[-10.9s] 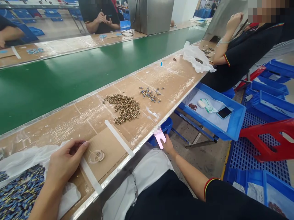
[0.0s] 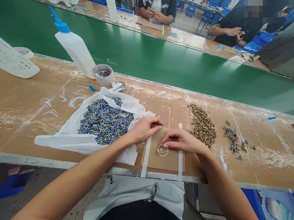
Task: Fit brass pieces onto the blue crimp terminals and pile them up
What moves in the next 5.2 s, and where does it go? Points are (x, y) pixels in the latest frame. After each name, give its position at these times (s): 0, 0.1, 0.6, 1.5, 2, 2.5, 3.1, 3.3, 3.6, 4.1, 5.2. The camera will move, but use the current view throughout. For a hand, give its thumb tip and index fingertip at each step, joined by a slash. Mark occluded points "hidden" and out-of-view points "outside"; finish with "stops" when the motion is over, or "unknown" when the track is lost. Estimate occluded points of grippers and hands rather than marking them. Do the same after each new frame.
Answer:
wooden toothpick: (163, 147) (162, 146) (164, 146) (171, 124) (170, 124) (169, 125) (169, 126) (169, 126) (168, 126) (169, 126) (160, 148)
right hand: (164, 147)/(163, 146) (164, 147)/(163, 147) (166, 144)/(166, 145) (175, 123)/(175, 123) (175, 124)/(175, 123) (173, 125)/(173, 124) (173, 126)/(172, 125) (172, 126)/(172, 125) (173, 127)/(171, 126) (175, 126)/(173, 126) (190, 129)/(191, 131)

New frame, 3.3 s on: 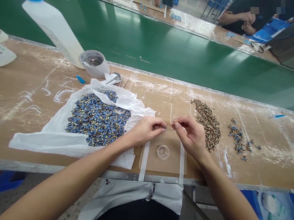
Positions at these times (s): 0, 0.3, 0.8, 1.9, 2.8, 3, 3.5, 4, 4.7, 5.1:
wooden toothpick: (170, 125) (170, 125) (170, 126) (160, 150) stops
small brass piece: hidden hidden hidden hidden (182, 117) (183, 116) (172, 122) (169, 124) (167, 125) (168, 127)
left hand: (165, 130)/(167, 130) (164, 130)/(167, 130) (164, 130)/(167, 130) (162, 128)/(165, 129) (162, 127)/(165, 127) (162, 127)/(165, 127) (163, 128)/(164, 129) (163, 128)/(164, 129) (163, 128)/(163, 131) (163, 129)/(161, 133)
right hand: (175, 126)/(174, 125) (175, 127)/(174, 126) (178, 127)/(176, 127) (194, 128)/(195, 130) (184, 118)/(183, 120) (186, 117)/(183, 117) (173, 124)/(171, 123) (171, 127)/(168, 125) (169, 127)/(167, 127) (168, 129)/(167, 130)

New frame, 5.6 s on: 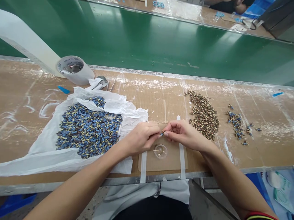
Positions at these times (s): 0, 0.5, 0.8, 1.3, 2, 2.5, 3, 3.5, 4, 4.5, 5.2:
blue crimp terminal: (161, 133) (161, 131) (162, 127) (161, 126) (161, 126) (160, 128) (162, 124) (161, 126) (161, 131) (162, 127) (163, 126)
small brass piece: (163, 131) (163, 130) (164, 124) (164, 123) (163, 123) (162, 125) (163, 122) (163, 124) (162, 128) (164, 125) (164, 123)
left hand: (160, 134)/(158, 141) (160, 133)/(157, 139) (159, 129)/(160, 132) (161, 129)/(161, 129) (160, 128)/(155, 135) (160, 130)/(156, 137) (161, 128)/(158, 134) (161, 130)/(158, 136) (161, 133)/(157, 141) (161, 130)/(158, 137) (163, 128)/(162, 139)
right hand: (163, 136)/(164, 136) (162, 133)/(163, 134) (165, 126)/(164, 127) (166, 124)/(164, 126) (164, 125)/(167, 133) (162, 127)/(168, 133) (164, 123)/(169, 132) (163, 126)/(166, 134) (163, 130)/(164, 138) (163, 125)/(168, 133) (166, 125)/(166, 133)

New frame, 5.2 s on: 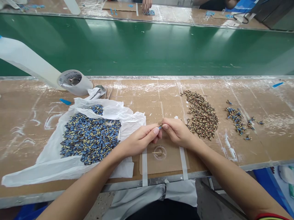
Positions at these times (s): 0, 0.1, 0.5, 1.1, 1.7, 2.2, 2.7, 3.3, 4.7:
blue crimp terminal: (159, 128) (160, 128) (160, 127) (159, 128) (159, 127) (159, 131) (158, 131) (150, 122) hidden
small brass piece: (161, 125) (162, 125) (162, 124) (161, 126) (161, 125) (160, 128) (160, 128) (154, 119) hidden
left hand: (160, 130)/(160, 141) (160, 131)/(159, 141) (160, 130)/(160, 141) (161, 132)/(158, 140) (159, 130)/(155, 137) (159, 134)/(154, 142) (160, 134)/(155, 142) (149, 122)/(141, 135) (104, 120)/(102, 125)
right hand: (162, 126)/(164, 135) (162, 126)/(164, 134) (163, 126)/(166, 133) (162, 127)/(168, 133) (162, 126)/(168, 133) (160, 131)/(168, 137) (159, 130)/(165, 138) (162, 124)/(156, 121) (213, 98)/(212, 100)

